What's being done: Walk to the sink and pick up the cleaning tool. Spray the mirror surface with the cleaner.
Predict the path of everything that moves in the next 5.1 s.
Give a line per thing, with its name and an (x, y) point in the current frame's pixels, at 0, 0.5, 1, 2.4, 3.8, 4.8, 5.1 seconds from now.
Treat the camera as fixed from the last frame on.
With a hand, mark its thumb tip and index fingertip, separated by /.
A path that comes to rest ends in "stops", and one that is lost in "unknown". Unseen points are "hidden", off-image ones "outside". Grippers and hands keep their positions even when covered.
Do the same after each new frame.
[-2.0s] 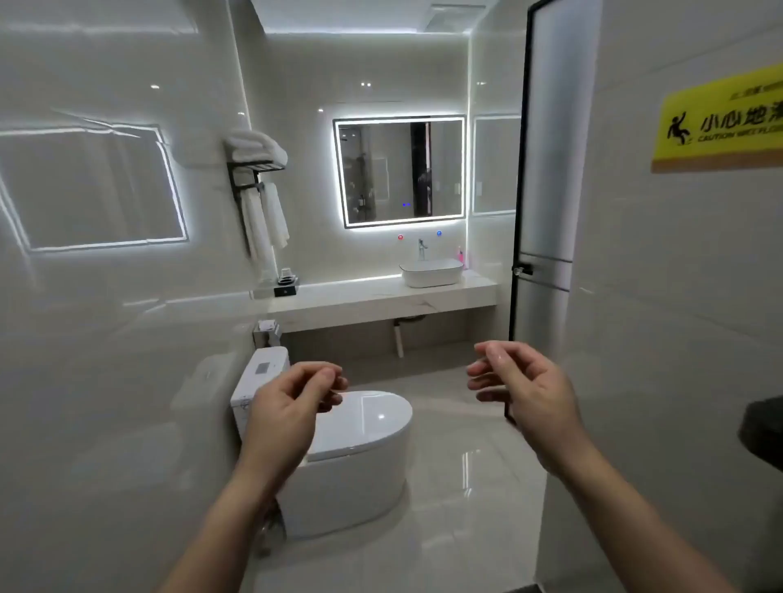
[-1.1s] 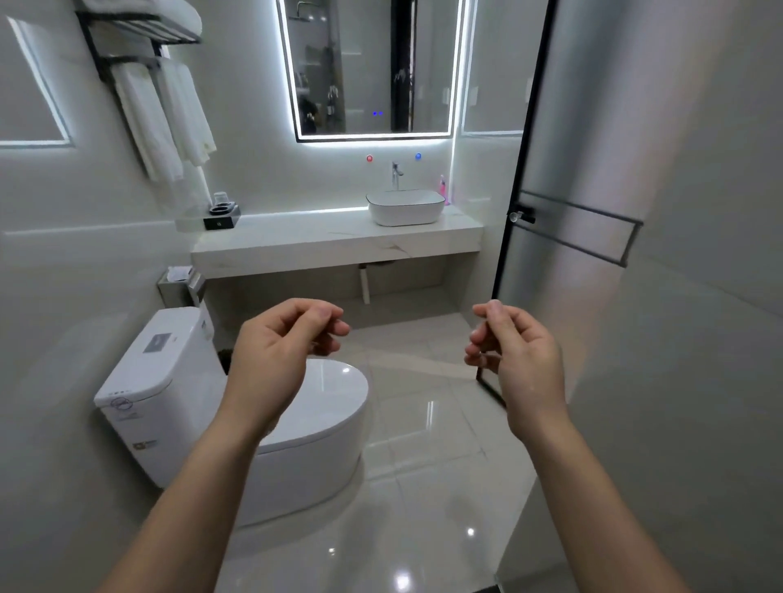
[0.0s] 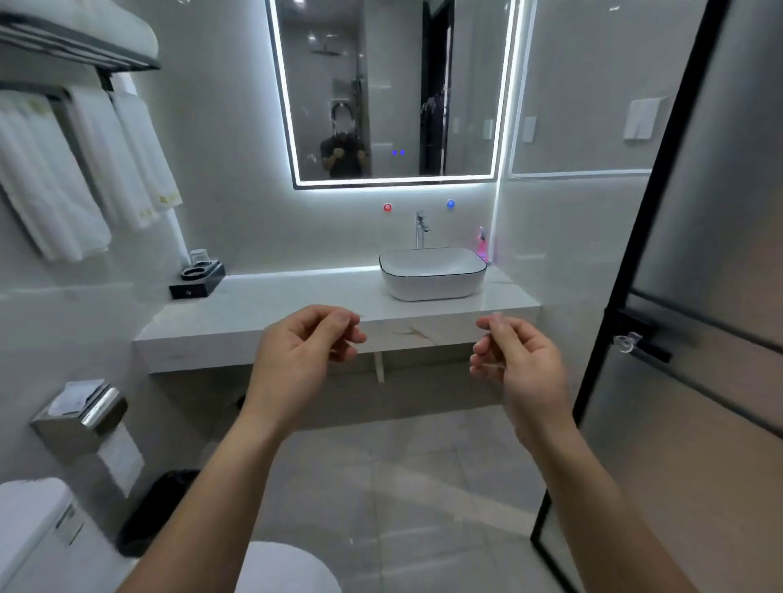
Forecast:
pink spray bottle: (482, 246) (482, 246) (482, 246) (482, 246) (483, 245) (383, 179) (357, 165)
blue and white striped cloth: hidden hidden (471, 253) (471, 253) (476, 256) (360, 189) (331, 161)
left hand: (339, 313)/(358, 321) (406, 247)/(418, 251) (408, 212)/(415, 215) (447, 204)/(451, 206) (478, 257)/(475, 257) (364, 186)/(364, 186) (321, 156)/(327, 154)
right hand: (492, 316)/(475, 327) (477, 257)/(466, 264) (450, 222)/(442, 225) (470, 209)/(465, 211) (482, 243)/(492, 238) (377, 167)/(375, 158) (349, 153)/(347, 149)

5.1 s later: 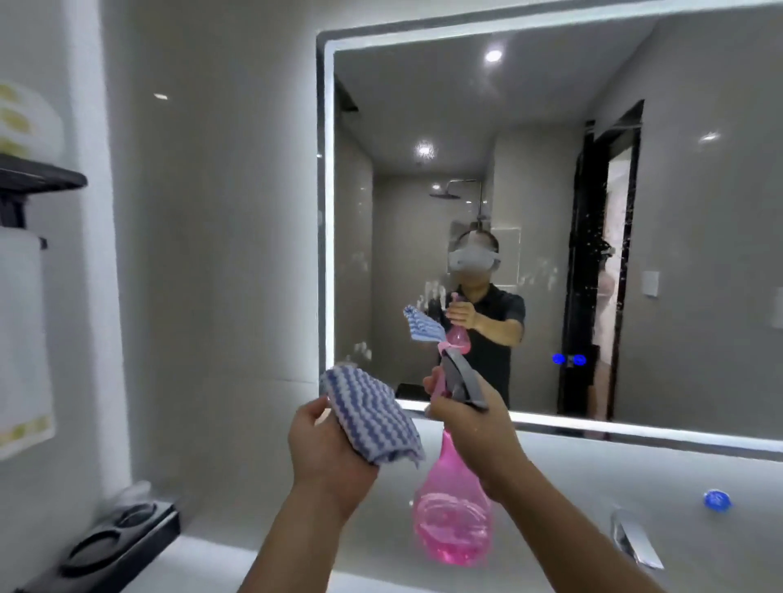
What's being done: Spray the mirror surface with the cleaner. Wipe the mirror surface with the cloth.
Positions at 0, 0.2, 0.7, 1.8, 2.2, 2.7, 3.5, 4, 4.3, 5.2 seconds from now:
pink spray bottle: (453, 471) (448, 422) (417, 365) (365, 357) (386, 356) (394, 357) (389, 397) (382, 424) (386, 411) (420, 388)
blue and white striped cloth: (372, 416) (354, 380) (339, 366) (281, 313) (354, 293) (355, 261) (337, 368) (325, 340) (353, 333) (341, 282)
left hand: (344, 400)/(369, 387) (317, 362)/(351, 353) (299, 348)/(318, 329) (285, 304)/(295, 300) (372, 309)/(377, 282) (374, 280)/(377, 251) (343, 389)/(362, 371) (338, 357)/(345, 331) (371, 354)/(378, 326) (358, 308)/(357, 287)
right hand: (431, 410)/(427, 392) (428, 365)/(425, 356) (396, 319)/(392, 307) (359, 324)/(350, 317) (381, 324)/(377, 319) (386, 322)/(385, 319) (383, 361)/(381, 359) (368, 385)/(370, 391) (380, 376)/(375, 371) (412, 350)/(413, 350)

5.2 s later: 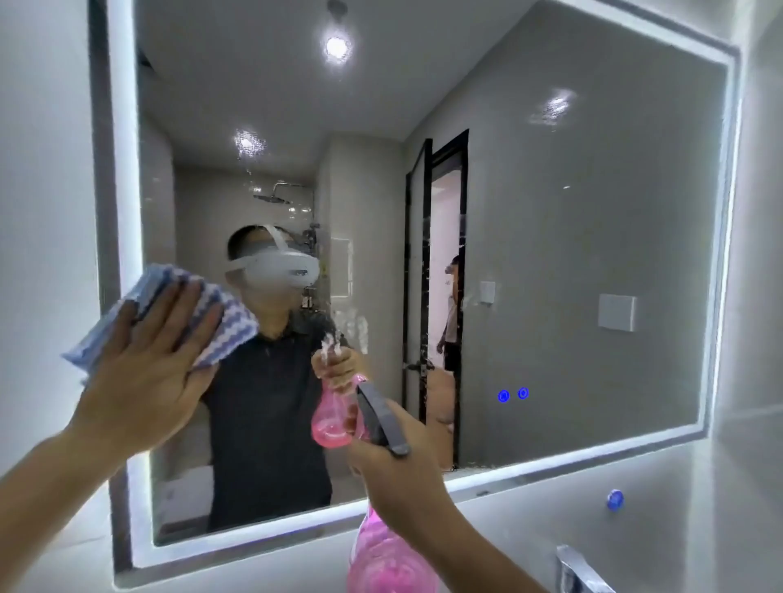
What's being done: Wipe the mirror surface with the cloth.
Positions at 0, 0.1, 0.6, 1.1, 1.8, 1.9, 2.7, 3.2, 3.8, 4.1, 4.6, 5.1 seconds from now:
pink spray bottle: (384, 523) (389, 517) (390, 505) (479, 412) (492, 475) (490, 486) (486, 478) (493, 466) (485, 487) (509, 473) (519, 442) (512, 445)
blue and white striped cloth: (165, 320) (175, 303) (147, 273) (151, 368) (226, 255) (304, 336) (319, 366) (339, 415) (329, 485) (289, 225) (317, 261) (359, 376)
left hand: (207, 368)/(196, 324) (226, 331)/(215, 271) (205, 312)/(199, 256) (190, 395)/(204, 357) (260, 267)/(275, 214) (326, 358)/(355, 311) (335, 397)/(371, 360) (349, 451)/(391, 417) (332, 507)/(368, 468) (320, 248)/(314, 188) (340, 300)/(360, 245) (354, 409)/(406, 386)
right hand: (350, 444)/(362, 449) (352, 440)/(365, 446) (358, 428)/(358, 430) (449, 329)/(452, 323) (453, 408)/(447, 400) (454, 421)/(452, 419) (449, 415)/(433, 397) (458, 419)/(453, 392) (453, 432)/(432, 405) (476, 425)/(484, 427) (490, 399)/(467, 359) (476, 402)/(475, 380)

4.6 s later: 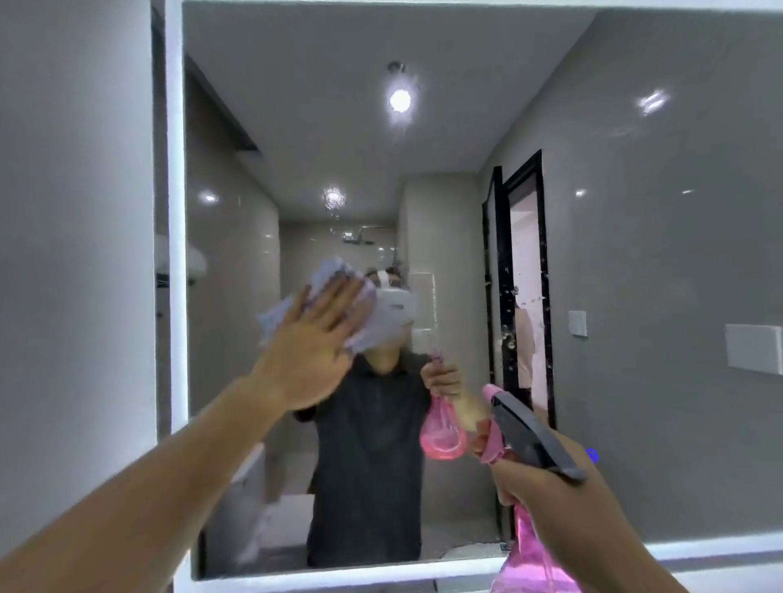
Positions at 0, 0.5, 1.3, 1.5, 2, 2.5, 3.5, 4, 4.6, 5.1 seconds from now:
pink spray bottle: (529, 532) (519, 535) (592, 538) (602, 531) (698, 487) (718, 487) (688, 505) (701, 501) (735, 508) (747, 514)
blue and white striped cloth: (330, 308) (382, 425) (281, 303) (397, 424) (413, 285) (361, 285) (432, 485) (483, 425) (478, 452) (521, 421)
left hand: (355, 346)/(373, 289) (377, 460)/(432, 439) (315, 321)/(299, 267) (412, 461)/(455, 418) (440, 305)/(442, 256) (390, 290)/(358, 247) (427, 530)/(476, 491) (496, 466)/(536, 426) (481, 503)/(528, 468) (534, 464)/(571, 428)
right hand: (494, 469)/(468, 417) (481, 472)/(474, 445) (546, 444)/(563, 432) (545, 431)/(539, 421) (635, 424)/(664, 422) (645, 421)/(682, 410) (608, 419)/(638, 420) (617, 418)/(657, 422) (652, 429)/(704, 432) (661, 440)/(721, 445)

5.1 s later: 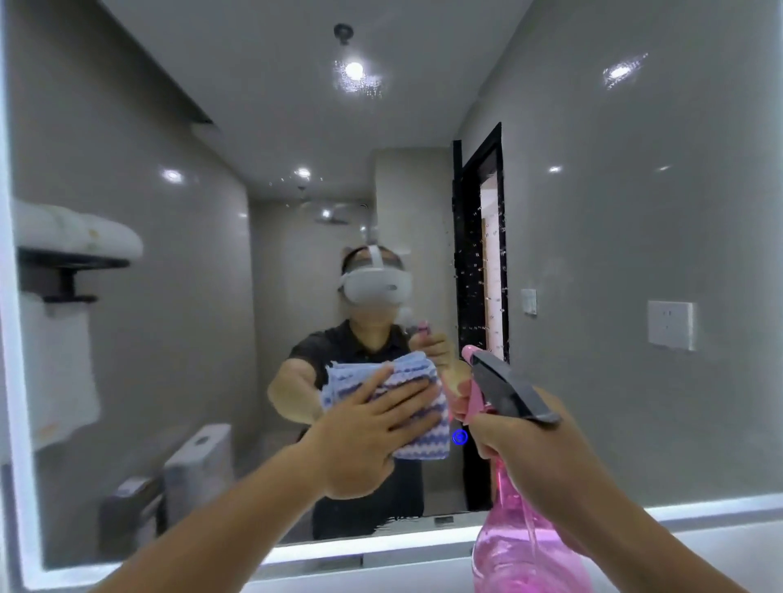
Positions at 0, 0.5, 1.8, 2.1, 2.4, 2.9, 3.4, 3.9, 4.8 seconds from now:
pink spray bottle: (516, 501) (523, 509) (508, 477) (526, 478) (550, 507) (532, 543) outside (607, 553) (734, 453)
blue and white striped cloth: (389, 403) (395, 364) (263, 303) (390, 305) (368, 290) (331, 266) (351, 539) (339, 408) (480, 218)
left hand: (396, 446)/(440, 409) (404, 403)/(444, 356) (291, 331)/(295, 281) (408, 342)/(435, 290) unknown
right hand: (470, 424)/(495, 431) (480, 444)/(498, 450) (466, 397)/(458, 372) (486, 412)/(507, 435) (511, 449)/(514, 449) (488, 472)/(515, 469) (460, 506)/(487, 524) (550, 456)/(555, 458) (664, 409)/(705, 377)

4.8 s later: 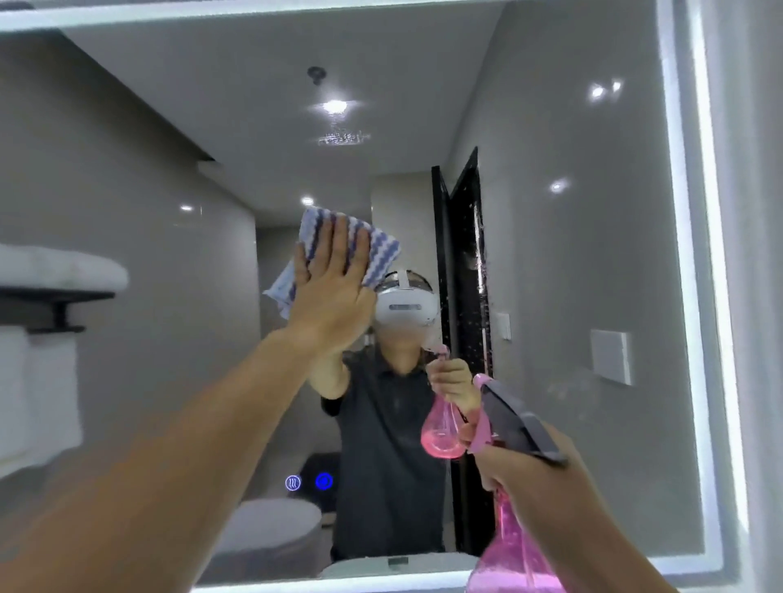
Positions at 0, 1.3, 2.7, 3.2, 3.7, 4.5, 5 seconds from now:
pink spray bottle: (511, 520) (521, 481) (576, 505) (614, 516) (653, 527) outside (735, 557)
blue and white striped cloth: (333, 259) (397, 394) (383, 236) (363, 250) (344, 264) (408, 427) (538, 501)
left hand: (370, 271)/(364, 219) (420, 429)/(445, 390) (428, 248)/(416, 200) unknown
right hand: (471, 465)/(484, 433) (485, 403)/(491, 420) (535, 440)/(534, 436) unknown

